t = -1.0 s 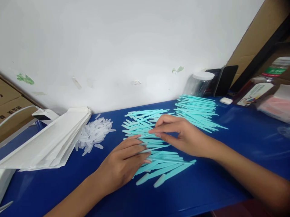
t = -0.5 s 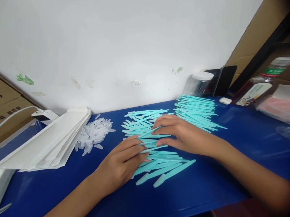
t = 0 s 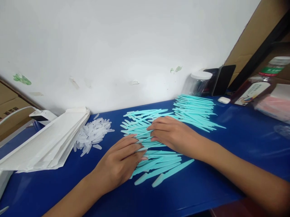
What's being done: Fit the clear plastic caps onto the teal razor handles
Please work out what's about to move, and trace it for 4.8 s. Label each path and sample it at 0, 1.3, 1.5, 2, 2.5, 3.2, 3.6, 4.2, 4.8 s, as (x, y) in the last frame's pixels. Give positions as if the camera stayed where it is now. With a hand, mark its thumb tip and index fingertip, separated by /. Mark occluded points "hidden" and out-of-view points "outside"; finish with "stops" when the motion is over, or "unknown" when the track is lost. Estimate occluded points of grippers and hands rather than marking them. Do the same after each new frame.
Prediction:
bunch of teal razors: (148, 139) (150, 144) (149, 137) (148, 137) (149, 137) (144, 139) (160, 125) (194, 115) hidden
left hand: (143, 156)/(148, 153) (140, 154)/(146, 152) (136, 148)/(141, 145) (135, 147)/(139, 144) (136, 147)/(139, 144) (136, 148)/(139, 145) (128, 140)/(129, 141) (130, 142)/(117, 154) (107, 128)/(97, 135)
right hand: (151, 140)/(151, 139) (172, 118)/(172, 121) (188, 110)/(188, 111) (188, 115)/(189, 113) (163, 129)/(161, 127) (152, 144)/(153, 145) (165, 126)/(165, 130) (193, 111)/(193, 111) (170, 118)/(170, 121)

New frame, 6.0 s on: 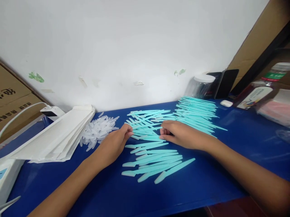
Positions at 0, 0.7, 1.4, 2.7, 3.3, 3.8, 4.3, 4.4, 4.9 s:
bunch of teal razors: (148, 135) (150, 136) (146, 125) (150, 135) stops
left hand: (131, 133)/(130, 136) (140, 143)/(141, 141) (133, 132)/(136, 131) (142, 149)/(148, 148) (144, 152)/(151, 150) (145, 152)/(151, 150) (145, 152)/(147, 152) (146, 152)/(147, 152) (146, 154)/(147, 154)
right hand: (160, 137)/(166, 138) (157, 132)/(160, 134) (154, 150)/(153, 146) (159, 130)/(163, 130) (162, 124)/(166, 126) (160, 128)/(159, 127) (160, 133)/(157, 136) (160, 131)/(156, 136) (162, 131)/(159, 134)

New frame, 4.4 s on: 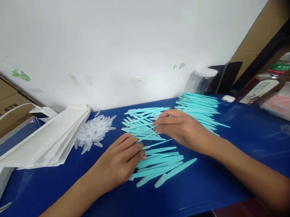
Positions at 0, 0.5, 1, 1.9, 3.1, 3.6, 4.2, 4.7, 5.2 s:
teal razor: (176, 172) (176, 172) (176, 172) (176, 172) (176, 172) (176, 172) (176, 172) (168, 173) (163, 155)
teal razor: (159, 173) (159, 173) (159, 173) (159, 173) (159, 173) (159, 173) (159, 173) (157, 174) (152, 155)
bunch of teal razors: (149, 136) (150, 134) (146, 132) (146, 132) (195, 110) hidden hidden hidden hidden
bunch of teal razors: (158, 163) (158, 163) (158, 163) (158, 163) (158, 163) (158, 163) (158, 163) (151, 168) (145, 151)
left hand: (145, 155)/(145, 155) (145, 157)/(146, 157) (131, 142)/(136, 139) (136, 142)/(140, 139) (123, 132)/(124, 131) (105, 124)/(101, 127) (93, 123)/(97, 121) (138, 184)/(127, 168) (135, 146)/(128, 150)
right hand: (159, 132)/(156, 137) (162, 132)/(158, 135) (194, 106)/(193, 106) (156, 140)/(150, 140) (195, 106)/(196, 107) (187, 107)/(187, 108) (187, 105)/(186, 107) (169, 183)/(166, 161) (157, 144)/(162, 146)

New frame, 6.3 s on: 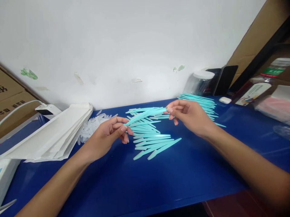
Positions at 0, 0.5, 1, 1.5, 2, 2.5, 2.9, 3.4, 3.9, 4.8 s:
bunch of teal razors: (146, 116) (149, 122) (148, 128) (153, 132) (156, 142) (153, 133) (153, 135) (158, 139) (156, 140) (155, 138)
left hand: (129, 127)/(129, 125) (135, 134)/(136, 134) (133, 134)/(137, 132) (139, 144)/(143, 142) (145, 152)/(150, 148) (140, 144)/(144, 140) (138, 142)/(143, 139) (146, 153)/(151, 149) (145, 153)/(151, 148) (146, 154)/(150, 151)
right hand: (165, 109)/(167, 111) (162, 114)/(161, 115) (157, 128)/(159, 130) (160, 125)/(164, 127) (157, 131)/(159, 133) (160, 137)/(163, 138) (161, 139)/(167, 139) (163, 124)/(166, 127) (162, 144)/(160, 137) (161, 134)/(158, 135)

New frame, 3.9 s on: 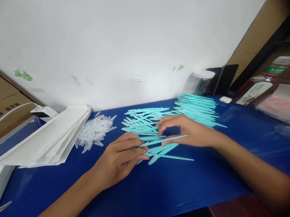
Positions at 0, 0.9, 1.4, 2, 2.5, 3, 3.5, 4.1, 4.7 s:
bunch of teal razors: (157, 142) (155, 140) (155, 140) (159, 145) (152, 136) (149, 133) (143, 136) (146, 130) (199, 111)
left hand: (145, 157)/(151, 152) (147, 158)/(151, 154) (149, 165)/(154, 162) (143, 159)/(149, 157) (140, 149)/(143, 146) (136, 142)/(138, 139) (136, 143)/(138, 140) (133, 141)/(132, 142) (112, 125)/(102, 134)
right hand: (163, 147)/(160, 140) (162, 136)/(158, 138) (164, 138)/(162, 140) (172, 122)/(171, 123) (198, 102)/(199, 102) (194, 103)/(198, 103) (150, 138)/(150, 137) (157, 131)/(158, 135) (198, 107)/(199, 107)

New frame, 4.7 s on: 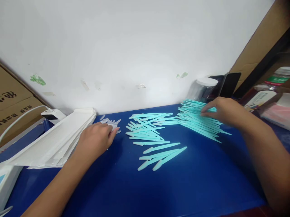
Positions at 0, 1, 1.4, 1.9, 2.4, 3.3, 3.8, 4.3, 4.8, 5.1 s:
teal razor: (170, 157) (166, 155) (167, 154) (163, 149) (160, 145) hidden hidden hidden hidden hidden
teal razor: (157, 159) (156, 156) (156, 153) (156, 149) (154, 145) hidden hidden hidden hidden hidden
small bunch of teal razors: hidden hidden hidden (155, 149) (155, 144) (154, 133) (156, 142) (156, 145) (160, 149) (161, 150)
left hand: (117, 129)/(108, 137) (100, 130)/(106, 124) (126, 133)/(125, 128) (146, 154)/(141, 153) (147, 150)/(141, 155) (141, 142)/(138, 149) (146, 152)/(148, 152) (150, 157)/(153, 155) (149, 160)/(154, 157) (151, 162)/(156, 160)
right hand: (202, 113)/(202, 113) (169, 158)/(173, 155) (170, 158)/(179, 154) (166, 153)/(174, 150) (166, 145)/(170, 145) (169, 128)/(173, 134) (166, 135)/(169, 142) (166, 136)/(161, 139) (167, 128)/(169, 136) (169, 149)/(174, 145)

